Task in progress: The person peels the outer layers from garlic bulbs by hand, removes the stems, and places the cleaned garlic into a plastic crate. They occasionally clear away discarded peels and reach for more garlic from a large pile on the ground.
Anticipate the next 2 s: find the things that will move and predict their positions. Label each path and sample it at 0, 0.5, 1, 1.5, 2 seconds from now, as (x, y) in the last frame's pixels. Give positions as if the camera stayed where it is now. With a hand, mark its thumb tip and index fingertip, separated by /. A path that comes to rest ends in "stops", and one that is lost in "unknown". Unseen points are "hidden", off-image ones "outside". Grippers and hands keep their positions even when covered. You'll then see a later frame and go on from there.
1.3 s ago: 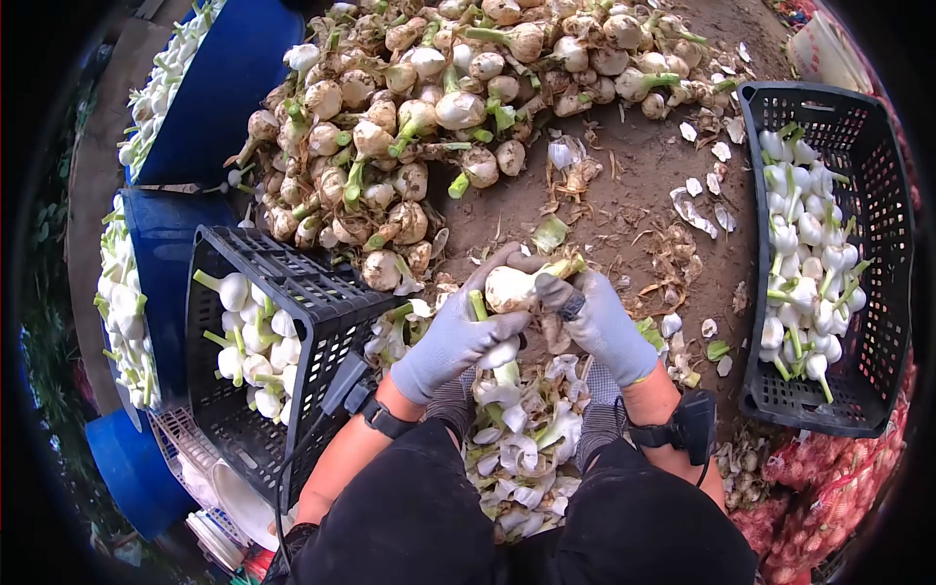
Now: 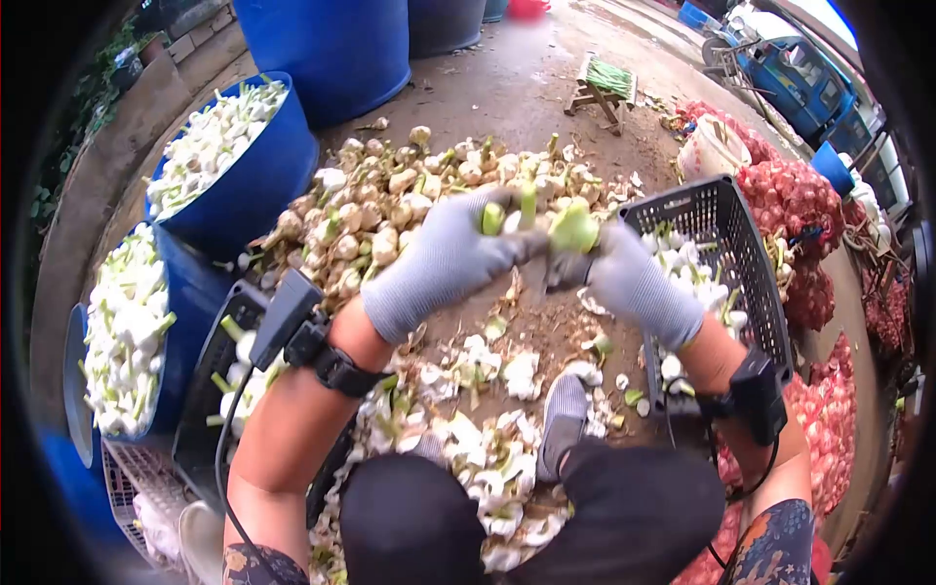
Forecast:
black plastic crate of peeled garlic: (709, 278) (709, 278) (709, 278) (695, 285) (692, 295)
garlic bulb with green stem: (570, 228) (531, 205) (550, 248) hidden hidden
peeled white garlic bulb: (509, 224) (514, 220) (534, 261) hidden hidden
left hand: (535, 241)/(533, 217) (516, 193)/(525, 200) (539, 230)/(549, 244) (568, 321)/(559, 338) (798, 285)/(768, 318)
right hand: (561, 261)/(537, 259) (553, 326)/(540, 325) (567, 284)/(560, 261) (767, 296)/(780, 272) (765, 298)/(763, 278)

